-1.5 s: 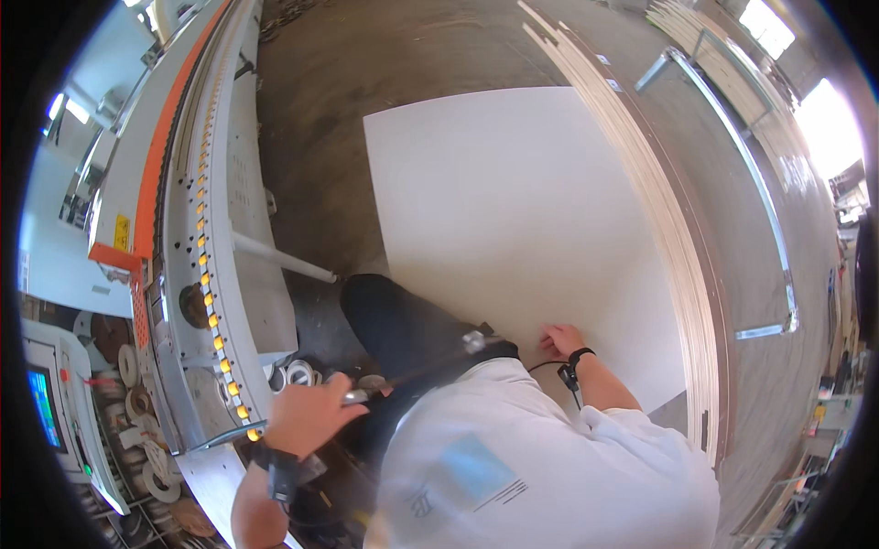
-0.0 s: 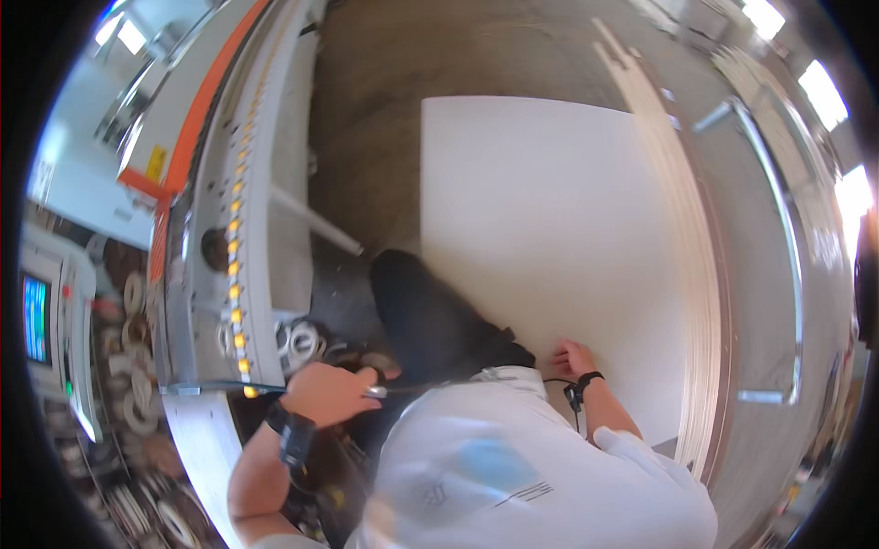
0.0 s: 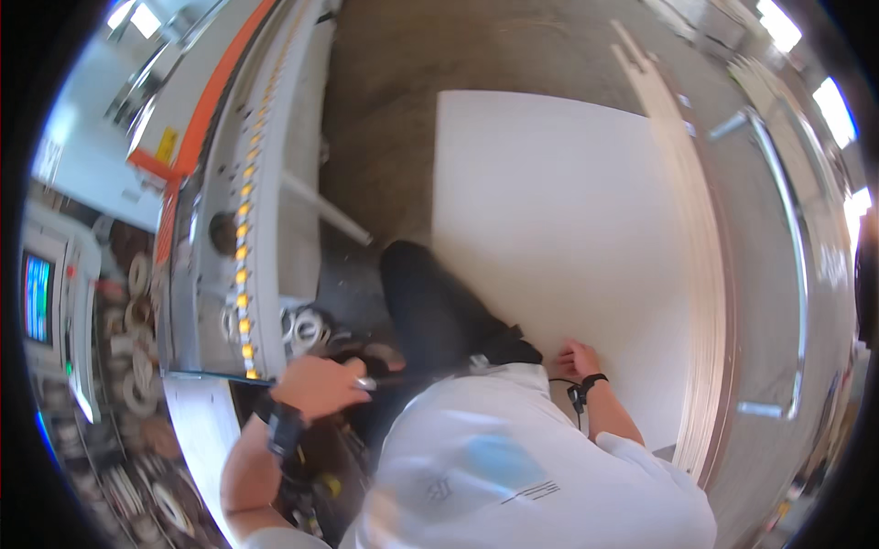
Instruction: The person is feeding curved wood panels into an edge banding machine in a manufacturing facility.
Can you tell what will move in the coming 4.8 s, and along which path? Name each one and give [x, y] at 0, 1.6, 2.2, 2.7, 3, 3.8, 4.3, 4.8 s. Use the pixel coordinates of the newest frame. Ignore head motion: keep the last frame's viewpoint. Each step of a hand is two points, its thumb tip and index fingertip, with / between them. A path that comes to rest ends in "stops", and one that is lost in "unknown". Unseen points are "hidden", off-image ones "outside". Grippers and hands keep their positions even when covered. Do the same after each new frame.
stack of long brown wood strips: [699, 247] [699, 247] [699, 247] [699, 247] [700, 301] [698, 278] [686, 280] [686, 283]
left hand: [360, 391]/[346, 371] [98, 368]/[94, 367] [203, 259]/[200, 241] [345, 293]/[345, 281] [351, 306]/[350, 293] [375, 323]/[374, 309] [383, 332]/[382, 320] [396, 338]/[395, 333]
right hand: [567, 335]/[560, 350] [587, 361]/[589, 358] [662, 430]/[648, 431] [685, 470]/[663, 466] [684, 472]/[672, 450] [671, 472]/[660, 459] [631, 456]/[632, 462] [644, 400]/[631, 409]

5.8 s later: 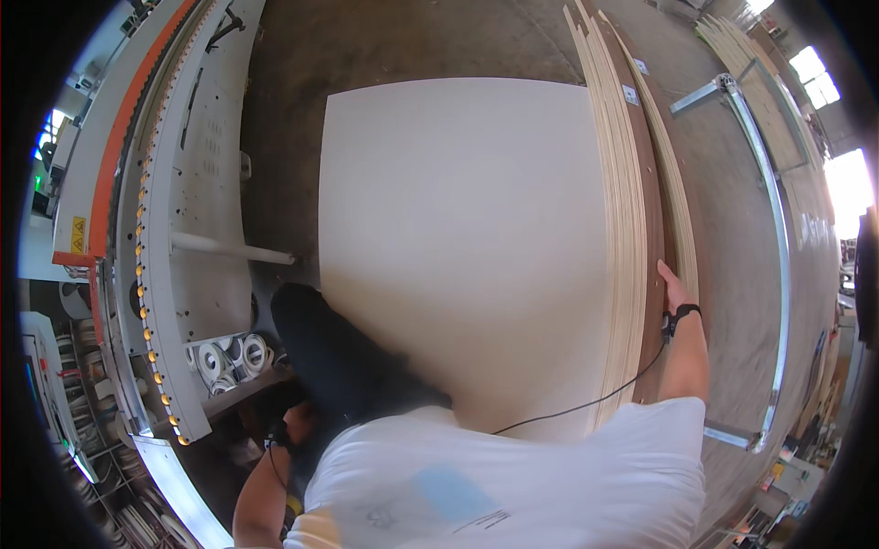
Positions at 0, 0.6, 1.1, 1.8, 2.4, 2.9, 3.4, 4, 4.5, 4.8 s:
stack of long brown wood strips: [628, 233] [629, 220] [584, 218] [532, 232] [455, 228] stops
long brown drilled wood strip: [654, 233] [649, 222] [602, 220] [574, 205] [580, 225] [500, 235] [491, 223] [439, 187] [418, 205] [411, 210]
left hand: [317, 412]/[316, 405] [314, 409]/[312, 407] [322, 408]/[323, 402] [343, 400]/[343, 394] [348, 391]/[349, 385] [347, 391]/[348, 386] [347, 394]/[347, 389] [308, 423]/[311, 418] [345, 390]/[346, 360] [378, 456]/[375, 428]
right hand: [658, 256]/[648, 262] [655, 262]/[635, 265] [608, 262]/[599, 260] [555, 277]/[575, 271] [554, 340]/[584, 331] [510, 312]/[504, 312] [495, 268]/[489, 273] [420, 185]/[420, 197] [393, 192]/[400, 205] [389, 198]/[393, 207]

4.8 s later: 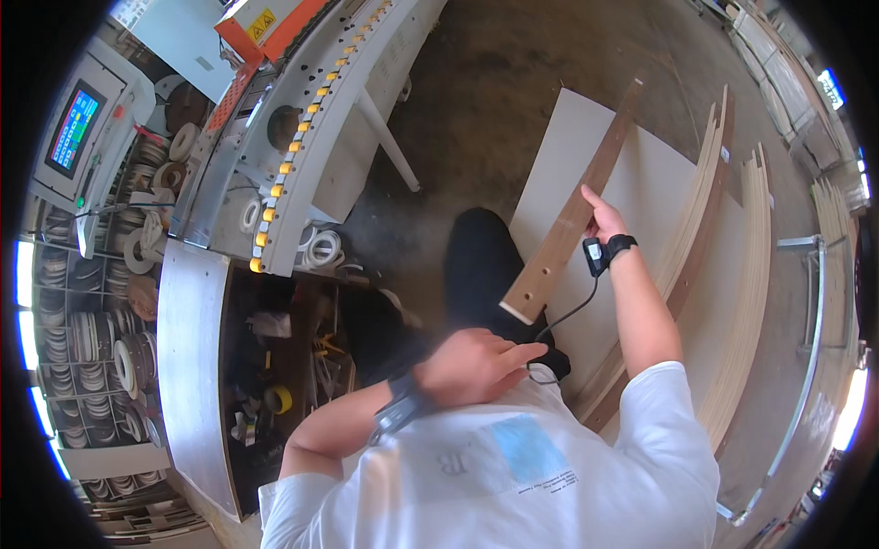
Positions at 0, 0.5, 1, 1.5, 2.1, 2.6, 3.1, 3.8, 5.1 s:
long brown drilled wood strip: [581, 203] [455, 221] [333, 278] [247, 317] [193, 343] [177, 308] [181, 272] [192, 239] [189, 248]
left hand: [514, 370]/[536, 339] [372, 318]/[348, 273] [254, 372]/[226, 334] [294, 287]/[264, 249] [203, 322]/[192, 302] [202, 234]/[197, 224] [205, 203]/[204, 202] [219, 175]/[210, 168] [186, 276]/[184, 275]
right hand: [580, 183]/[575, 192] [405, 267]/[399, 272] [507, 141]/[504, 150] [335, 192]/[333, 197] [401, 200]/[397, 204] [450, 220]/[447, 224] [457, 220]/[454, 224] [464, 218]/[460, 222] [475, 197]/[461, 224]

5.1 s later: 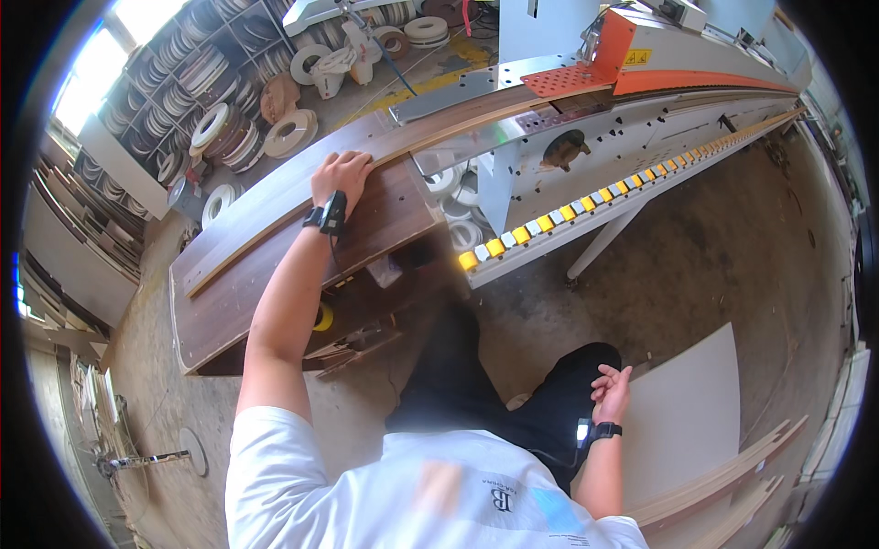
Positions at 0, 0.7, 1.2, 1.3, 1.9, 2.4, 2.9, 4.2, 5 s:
long brown drilled wood strip: [398, 143] [479, 112] [519, 97] [524, 97] [557, 92] [605, 89] [556, 88] hidden hidden
long brown drilled wood strip: [720, 490] [720, 490] [720, 490] [720, 490] [720, 490] [720, 490] [720, 490] [691, 497] [670, 449]
left hand: [369, 160]/[367, 156] [441, 135]/[441, 123] [310, 198]/[309, 189] [306, 198]/[304, 191] [380, 155]/[375, 151] [445, 131]/[443, 128] [454, 116]/[459, 101] [432, 136]/[437, 134] [438, 139]/[442, 136]
right hand: [630, 362]/[601, 365] [631, 368]/[609, 366] [630, 366]/[609, 364] [629, 365]/[608, 364] [627, 363]/[607, 363] [630, 372]/[611, 368] [647, 427]/[641, 423] [617, 519]/[620, 522] [591, 505]/[583, 499]

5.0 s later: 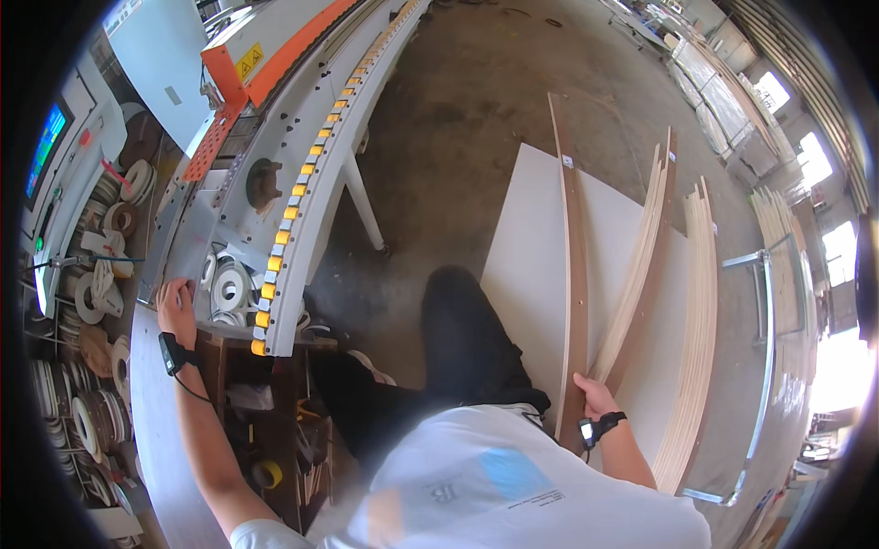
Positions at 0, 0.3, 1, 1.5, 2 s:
long brown drilled wood strip: [577, 274] [581, 269] [583, 274] [598, 286] [578, 259]
left hand: [181, 283]/[182, 278] [182, 286]/[184, 280] [180, 283]/[181, 277] [214, 316]/[210, 297] [433, 387]/[440, 369]
right hand: [576, 370]/[568, 372] [586, 318]/[574, 325] [576, 345]/[573, 345] [596, 360]/[587, 360] [571, 249]/[563, 267]

